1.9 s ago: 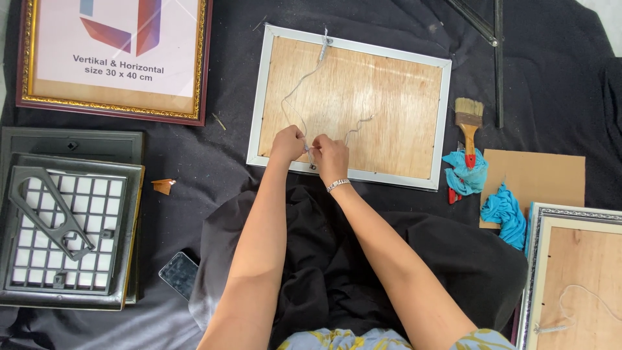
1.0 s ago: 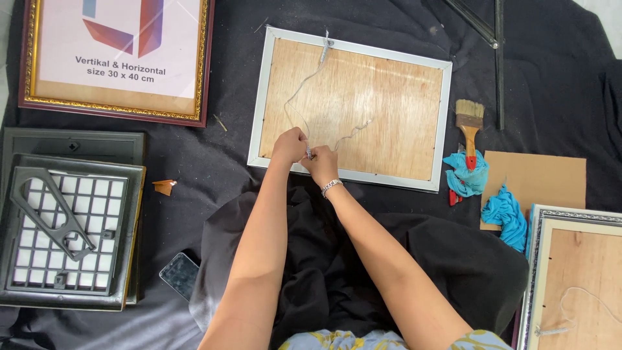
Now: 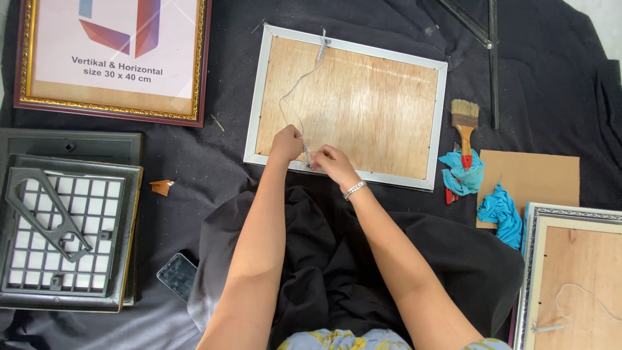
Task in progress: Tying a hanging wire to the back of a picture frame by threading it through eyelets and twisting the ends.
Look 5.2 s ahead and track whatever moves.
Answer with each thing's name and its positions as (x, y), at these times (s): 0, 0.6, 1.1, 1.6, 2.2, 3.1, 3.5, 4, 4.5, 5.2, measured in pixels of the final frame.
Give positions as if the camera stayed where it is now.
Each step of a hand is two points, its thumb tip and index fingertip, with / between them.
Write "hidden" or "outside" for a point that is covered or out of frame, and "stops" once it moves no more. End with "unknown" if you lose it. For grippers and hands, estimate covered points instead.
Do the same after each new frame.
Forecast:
right hand: (313, 156)/(313, 162) (318, 148)/(316, 140) (307, 152)/(308, 149) (308, 152)/(307, 148) (308, 150)/(309, 149) (309, 152)/(312, 151) (307, 150)/(306, 155) (350, 136)/(353, 128) (309, 150)/(311, 148) (307, 154)/(306, 151)

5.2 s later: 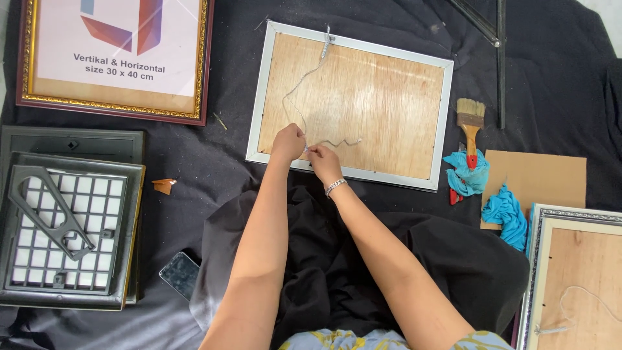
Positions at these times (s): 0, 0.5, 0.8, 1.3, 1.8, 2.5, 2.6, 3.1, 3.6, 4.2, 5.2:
right hand: (309, 154)/(307, 151) (304, 158)/(310, 154) (313, 155)/(315, 155) (328, 144)/(328, 152) (312, 156)/(311, 153) (309, 152)/(309, 153) (308, 153)/(308, 153) (308, 157)/(309, 153) (306, 153)/(304, 155) (321, 152)/(321, 159) (311, 156)/(311, 154)

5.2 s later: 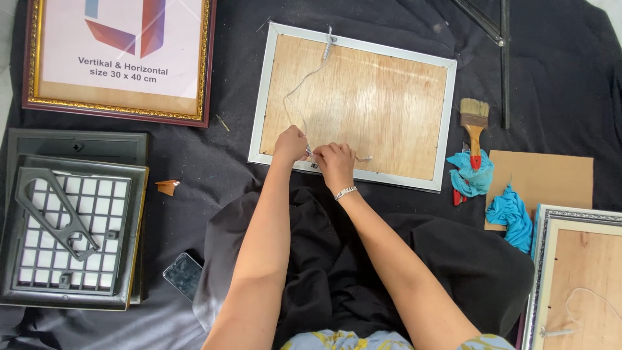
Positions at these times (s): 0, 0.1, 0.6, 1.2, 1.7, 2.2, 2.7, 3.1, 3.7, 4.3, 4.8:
right hand: (315, 156)/(315, 154) (315, 155)/(316, 153) (314, 155)/(312, 153) (311, 160)/(315, 157) (317, 150)/(316, 156) (332, 144)/(335, 136) (315, 154)/(318, 150) (310, 154)/(312, 154) (309, 158)/(312, 156) (324, 151)/(322, 157) (312, 156)/(313, 151)

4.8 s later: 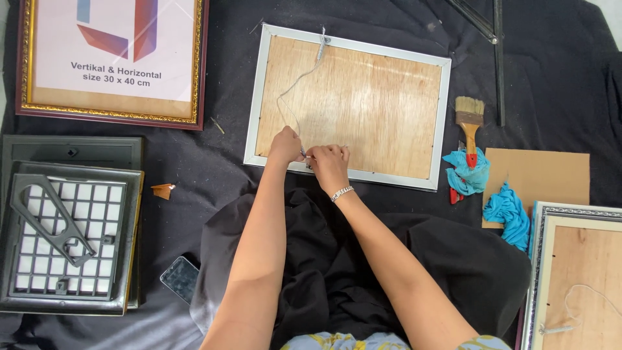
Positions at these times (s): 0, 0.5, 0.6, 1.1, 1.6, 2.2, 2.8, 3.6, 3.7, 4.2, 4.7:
gray hanging wire: (278, 101) (279, 100) (279, 101) (280, 102) (280, 101) (277, 101) (277, 100) (278, 98) (280, 98) (302, 104) (287, 103)
right hand: (308, 160)/(309, 155) (307, 156)/(311, 155) (307, 156)/(309, 156) (308, 155)/(308, 155) (301, 162)/(307, 160) (316, 161)/(317, 167) (310, 159)/(309, 156) (307, 155)/(307, 156) (306, 154)/(307, 155) (311, 137)/(309, 138) (296, 165)/(301, 149)

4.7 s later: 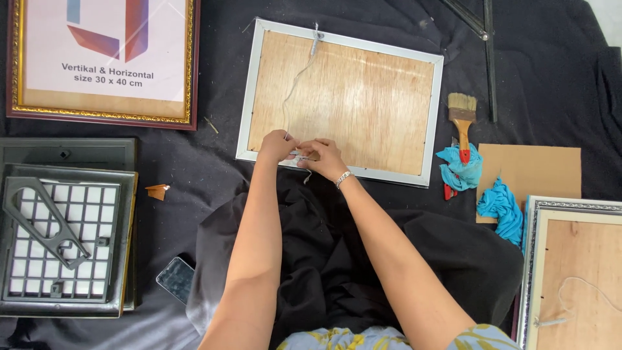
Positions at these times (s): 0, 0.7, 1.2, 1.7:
gray hanging wire: (285, 103) (273, 98) (277, 108) (270, 100)
left hand: (295, 144)/(292, 145) (292, 138)/(292, 136) (304, 161)/(304, 154) (297, 152)/(296, 151)
right hand: (294, 164)/(299, 148) (300, 153)/(302, 150) (307, 158)/(308, 156) (309, 157)/(309, 156)

